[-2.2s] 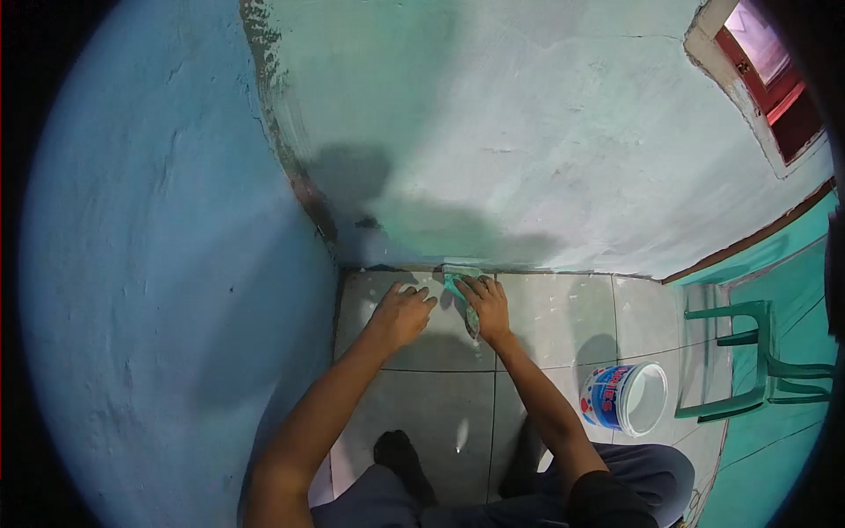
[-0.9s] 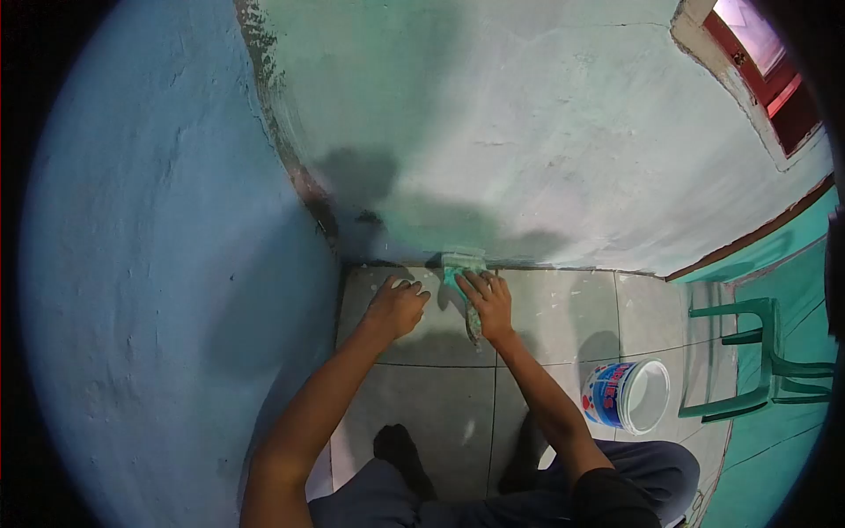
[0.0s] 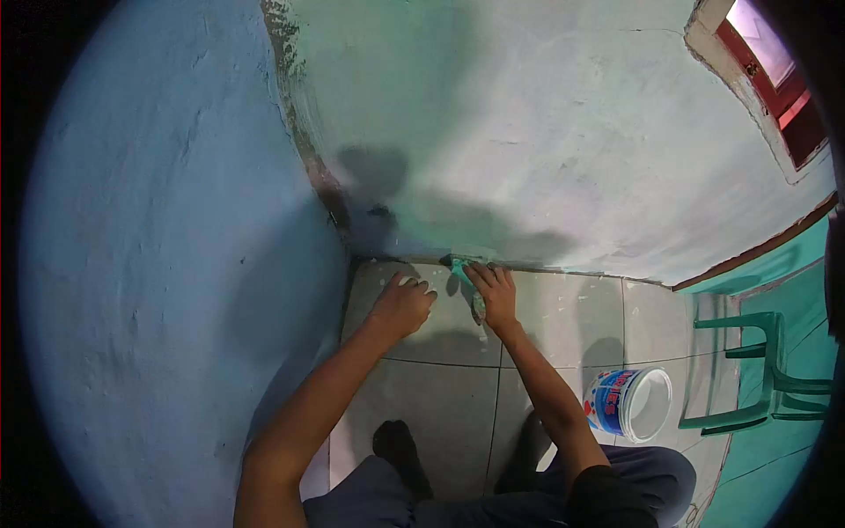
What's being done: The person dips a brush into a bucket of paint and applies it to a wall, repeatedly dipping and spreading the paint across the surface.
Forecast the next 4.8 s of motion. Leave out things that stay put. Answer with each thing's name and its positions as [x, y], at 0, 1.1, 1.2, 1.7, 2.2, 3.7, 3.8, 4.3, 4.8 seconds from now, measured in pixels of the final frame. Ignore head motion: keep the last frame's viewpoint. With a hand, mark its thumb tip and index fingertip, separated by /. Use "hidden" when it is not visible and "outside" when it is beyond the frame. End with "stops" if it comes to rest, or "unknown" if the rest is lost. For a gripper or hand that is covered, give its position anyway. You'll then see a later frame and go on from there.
paintbrush with teal handle: [469, 280] [486, 273] [485, 275] [488, 289] [501, 283] [525, 285] [525, 288] [538, 286] [551, 282]
left hand: [421, 311]/[428, 296] [417, 307]/[423, 290] [418, 304]/[423, 287] [419, 309]/[425, 292] [420, 314]/[427, 299] [456, 328]/[464, 314] [458, 327]/[466, 313] [474, 324]/[479, 312] [480, 321]/[487, 309]
right hand: [477, 288]/[467, 265] [488, 280]/[482, 257] [489, 288]/[482, 265] [492, 297]/[484, 277] [507, 296]/[500, 272] [526, 296]/[523, 275] [526, 298]/[522, 278] [540, 296]/[537, 275] [549, 286]/[548, 269]

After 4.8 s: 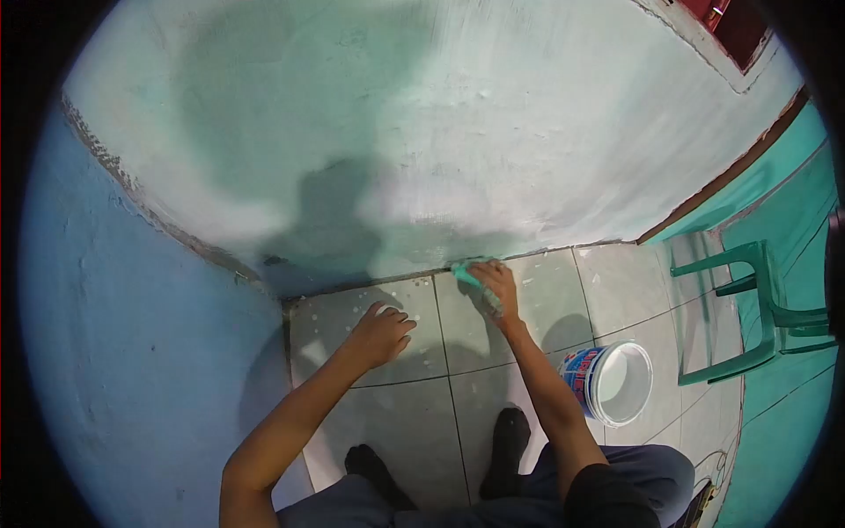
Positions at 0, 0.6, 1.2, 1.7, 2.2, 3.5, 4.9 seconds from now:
paintbrush with teal handle: [475, 279] [467, 275] [456, 280] [479, 254] [451, 283] [401, 297] [385, 294]
left hand: [404, 337]/[411, 323] [398, 341]/[404, 326] [388, 343]/[393, 328] [386, 340]/[392, 326] [378, 345]/[383, 332] [360, 348]/[364, 334] [341, 341]/[343, 323]
right hand: [475, 283]/[469, 266] [472, 283]/[462, 263] [463, 288]/[451, 267] [478, 265]/[466, 247] [461, 295]/[442, 275] [415, 307]/[388, 285] [396, 305]/[368, 281]

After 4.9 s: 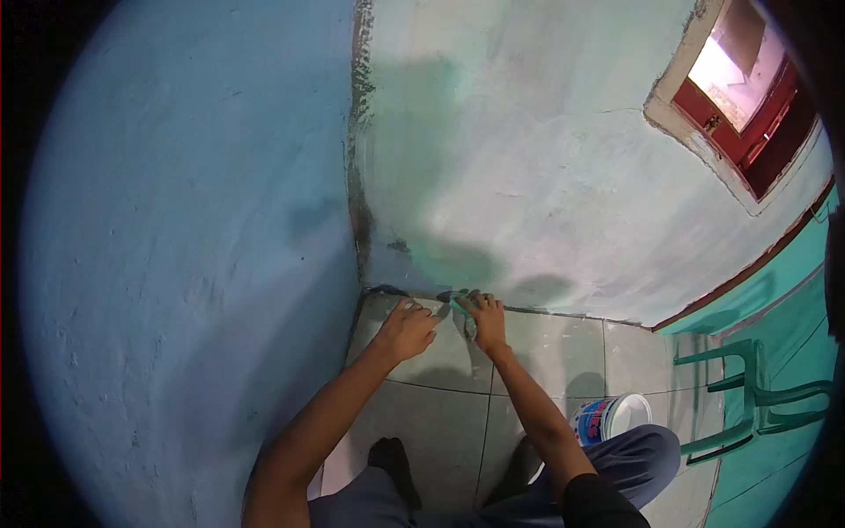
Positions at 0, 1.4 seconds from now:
paintbrush with teal handle: [466, 309] [594, 237]
left hand: [429, 332]/[434, 319] [450, 331]/[455, 319]
right hand: [470, 321]/[457, 294] [591, 246]/[591, 221]

